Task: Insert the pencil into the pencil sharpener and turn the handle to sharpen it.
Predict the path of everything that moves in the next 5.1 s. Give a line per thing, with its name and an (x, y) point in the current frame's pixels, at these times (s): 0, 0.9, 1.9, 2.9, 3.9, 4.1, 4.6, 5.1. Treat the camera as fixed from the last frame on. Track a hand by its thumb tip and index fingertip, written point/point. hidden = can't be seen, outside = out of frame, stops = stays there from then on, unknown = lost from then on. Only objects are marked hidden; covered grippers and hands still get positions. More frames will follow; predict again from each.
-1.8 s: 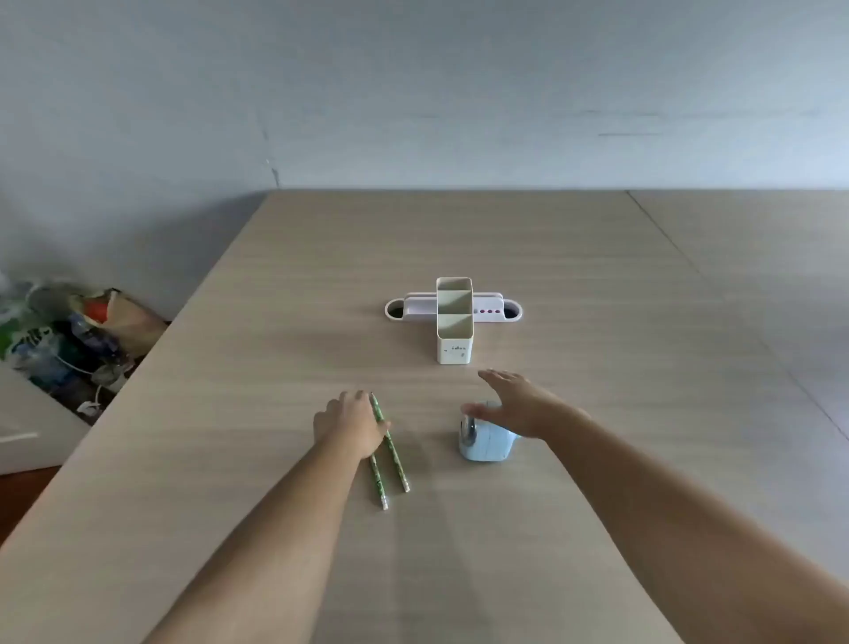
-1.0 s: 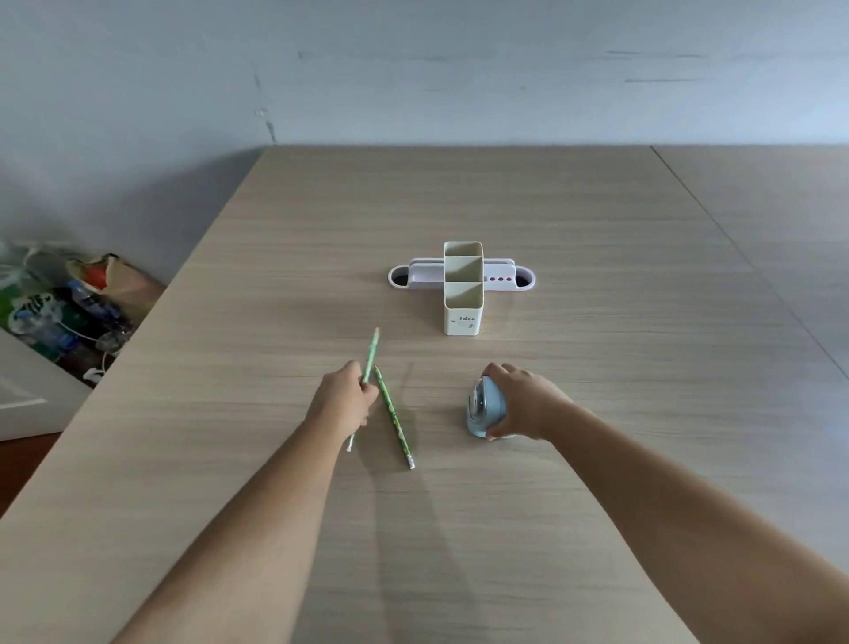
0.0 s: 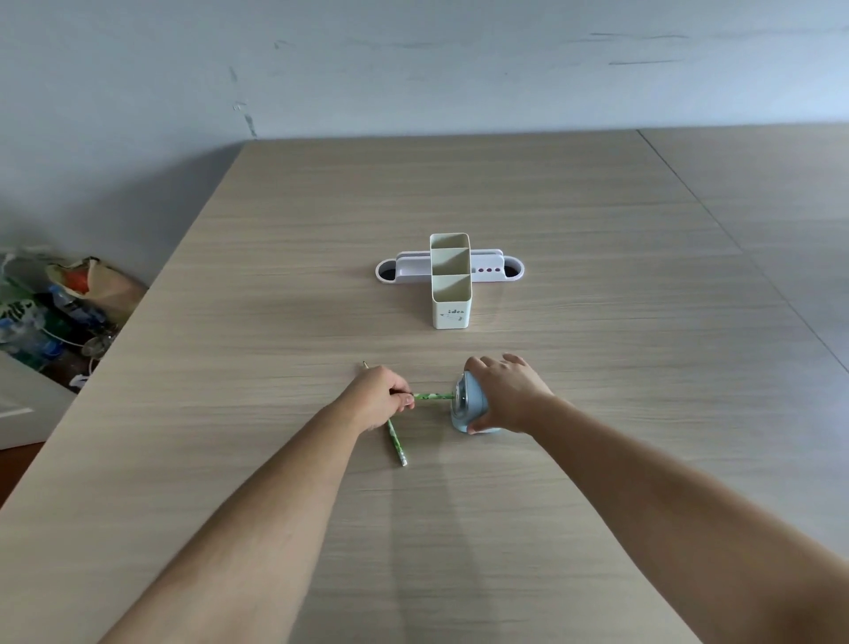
light blue crank pencil sharpener: (476, 402) (499, 401) stops
left hand: (408, 394)/(412, 405) (499, 422)/(487, 379) (499, 422)/(490, 378) (498, 422)/(490, 379) stops
right hand: (467, 431)/(470, 373) (529, 430)/(526, 437) (528, 383)/(521, 387) (532, 413)/(530, 418) (540, 425)/(543, 439) (535, 360)/(534, 371) (530, 356)/(530, 367) (526, 361)/(521, 369)

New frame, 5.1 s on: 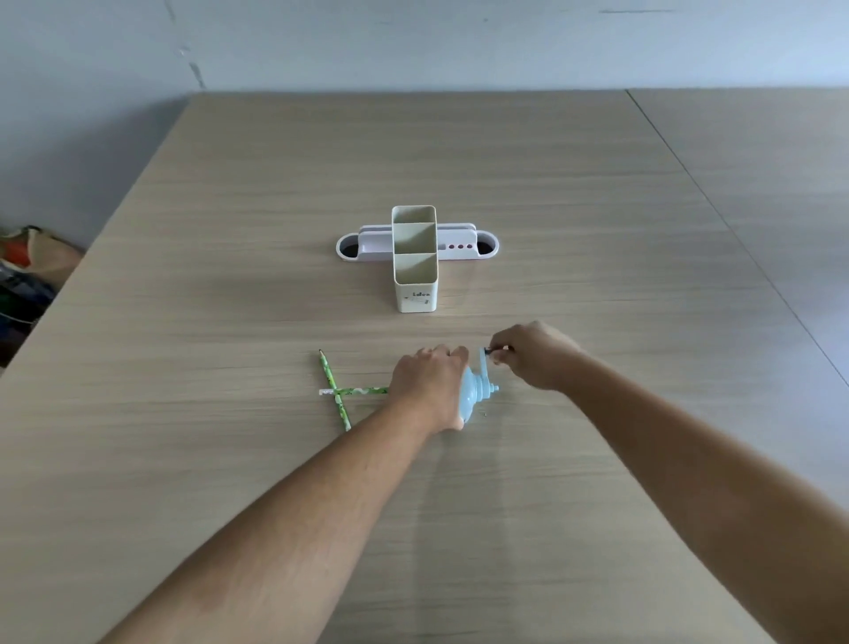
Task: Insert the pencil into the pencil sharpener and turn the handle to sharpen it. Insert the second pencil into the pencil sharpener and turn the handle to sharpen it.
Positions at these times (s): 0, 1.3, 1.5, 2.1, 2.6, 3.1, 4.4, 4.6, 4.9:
green patterned pencil: (374, 390) (400, 391) (404, 391) (345, 385) (307, 432) (315, 446) (314, 437) stops
green patterned pencil: (338, 400) (338, 400) (338, 400) (338, 400) (338, 400) (338, 400) (341, 387) (344, 390) (360, 393)
light blue crank pencil sharpener: (460, 392) (451, 396) (451, 396) (430, 393) (441, 397) stops
left hand: (457, 414)/(456, 363) (428, 417)/(430, 338) (401, 395)/(401, 362) (332, 377)/(342, 376) (318, 425)/(300, 421) (334, 406)/(311, 416) (306, 382)/(315, 385) (308, 384)/(316, 386) (336, 388)/(343, 384)
right hand: (495, 351)/(490, 359) (500, 391)/(499, 360) (442, 384)/(439, 344) (423, 401)/(422, 349) (433, 402)/(435, 355) stops

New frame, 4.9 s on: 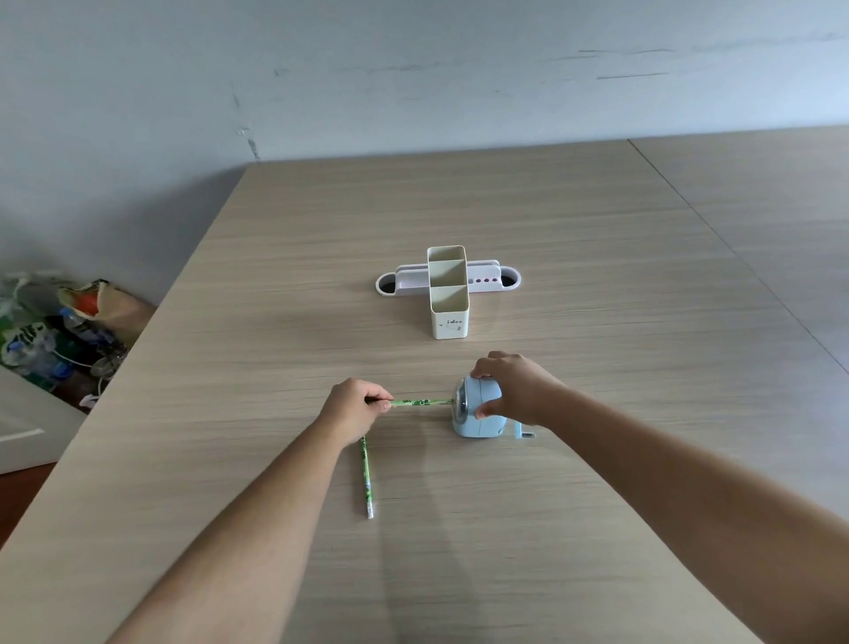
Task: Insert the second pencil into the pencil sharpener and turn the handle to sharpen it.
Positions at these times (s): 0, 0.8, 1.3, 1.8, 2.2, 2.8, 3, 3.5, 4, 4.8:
green patterned pencil: (409, 402) (425, 396) stops
light blue crank pencil sharpener: (480, 406) (491, 406) (496, 407) stops
left hand: (385, 402)/(390, 400) (496, 436)/(497, 367) (497, 427)/(491, 380) (498, 430)/(491, 380) (497, 425)/(492, 376) stops
right hand: (474, 411)/(471, 372) (540, 431)/(533, 442) (524, 367)/(521, 373) (525, 378)/(522, 382) (526, 363)/(522, 370) (519, 391)/(515, 391) (535, 423)/(532, 426) (525, 371)/(524, 370) (530, 370)/(527, 371) (538, 434)/(537, 443)

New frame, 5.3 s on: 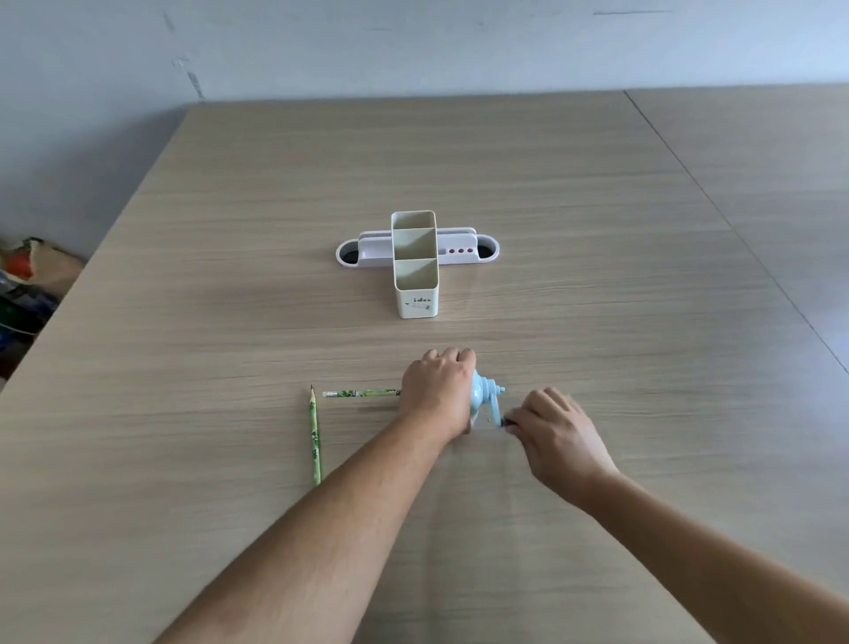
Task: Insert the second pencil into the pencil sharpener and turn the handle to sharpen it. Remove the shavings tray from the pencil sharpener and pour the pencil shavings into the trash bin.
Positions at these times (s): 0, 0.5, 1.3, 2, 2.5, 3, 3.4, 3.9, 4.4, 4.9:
green patterned pencil: (382, 392) (382, 392) (380, 397) (329, 397) (353, 448) (356, 401) stops
light blue crank pencil sharpener: (467, 394) (469, 395) (446, 402) (447, 401) (447, 400) (448, 399) (459, 397) stops
translucent blue shavings tray: hidden hidden hidden hidden hidden hidden hidden (474, 416) (490, 408) (551, 391)
left hand: (461, 417)/(462, 366) (466, 417)/(462, 363) (399, 396)/(397, 380) (338, 401)/(331, 402) (364, 440)/(344, 434) (333, 387)/(338, 388) (455, 417)/(456, 357) stops
right hand: (512, 423)/(509, 428) (510, 442)/(500, 428) (432, 402)/(424, 360) (436, 401)/(428, 363) (436, 399)/(431, 364) (436, 398)/(433, 358) (506, 419)/(496, 435) (476, 428)/(473, 367) (487, 435)/(479, 392) (573, 427)/(566, 371)

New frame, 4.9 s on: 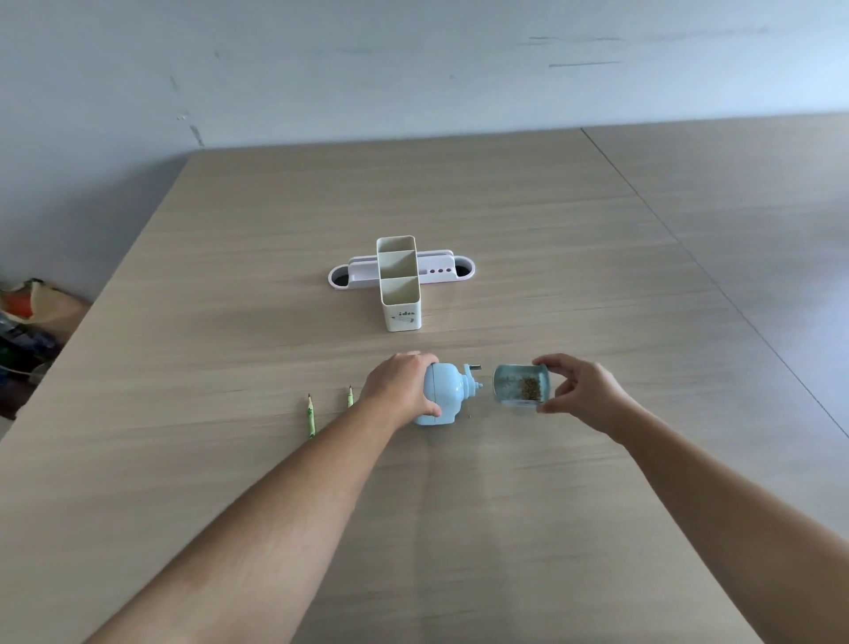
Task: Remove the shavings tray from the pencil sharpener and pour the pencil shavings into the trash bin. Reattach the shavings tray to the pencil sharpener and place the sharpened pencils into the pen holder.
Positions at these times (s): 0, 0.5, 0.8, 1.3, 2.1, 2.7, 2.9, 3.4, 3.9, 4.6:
translucent blue shavings tray: (521, 385) (368, 354) (55, 548) outside outside outside outside outside outside (458, 400)
left hand: (441, 413)/(435, 363) (365, 396)/(348, 341) (76, 589)/(19, 540) outside outside outside outside outside outside (428, 435)/(421, 360)
right hand: (541, 414)/(533, 367) (401, 380)/(377, 331) (106, 565)/(51, 513) outside outside outside outside outside outside (485, 429)/(468, 378)

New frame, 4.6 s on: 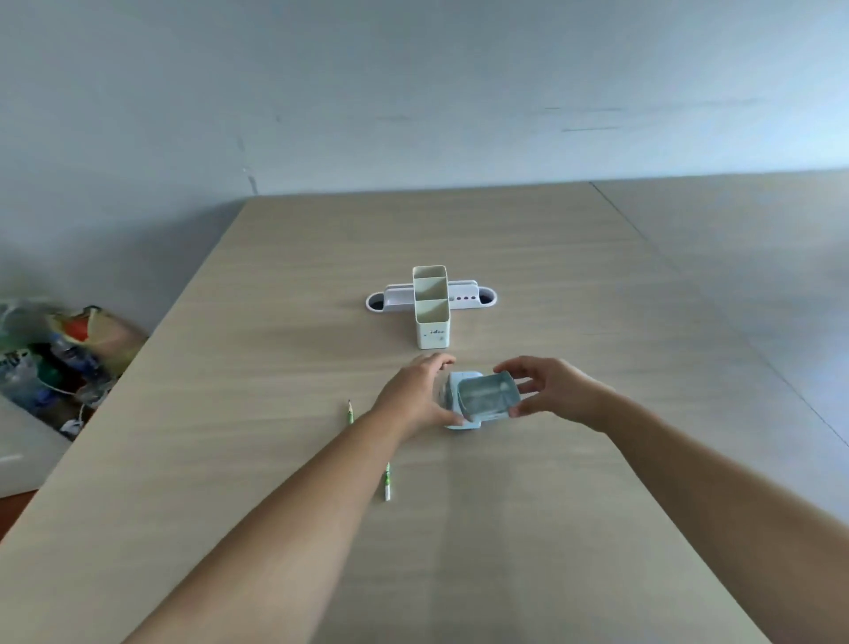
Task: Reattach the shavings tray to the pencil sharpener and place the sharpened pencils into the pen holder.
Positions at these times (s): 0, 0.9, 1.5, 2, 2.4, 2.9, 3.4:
green patterned pencil: (352, 418) (352, 418) (352, 418) (352, 418) (352, 455) (356, 344) (407, 272)
green patterned pencil: (387, 475) (387, 475) (387, 475) (387, 475) (390, 442) (403, 306) (449, 263)
left hand: (462, 424)/(455, 362) (459, 409)/(456, 369) (458, 409)/(453, 346) (350, 409)/(342, 419) (352, 437)/(340, 448) (356, 340)/(351, 344) (408, 271)/(405, 276)
right hand: (512, 420)/(496, 377) (499, 429)/(495, 389) (529, 397)/(506, 386) (398, 385)/(392, 395) (392, 426)/(400, 421) (408, 303)/(412, 314) (454, 267)/(453, 271)

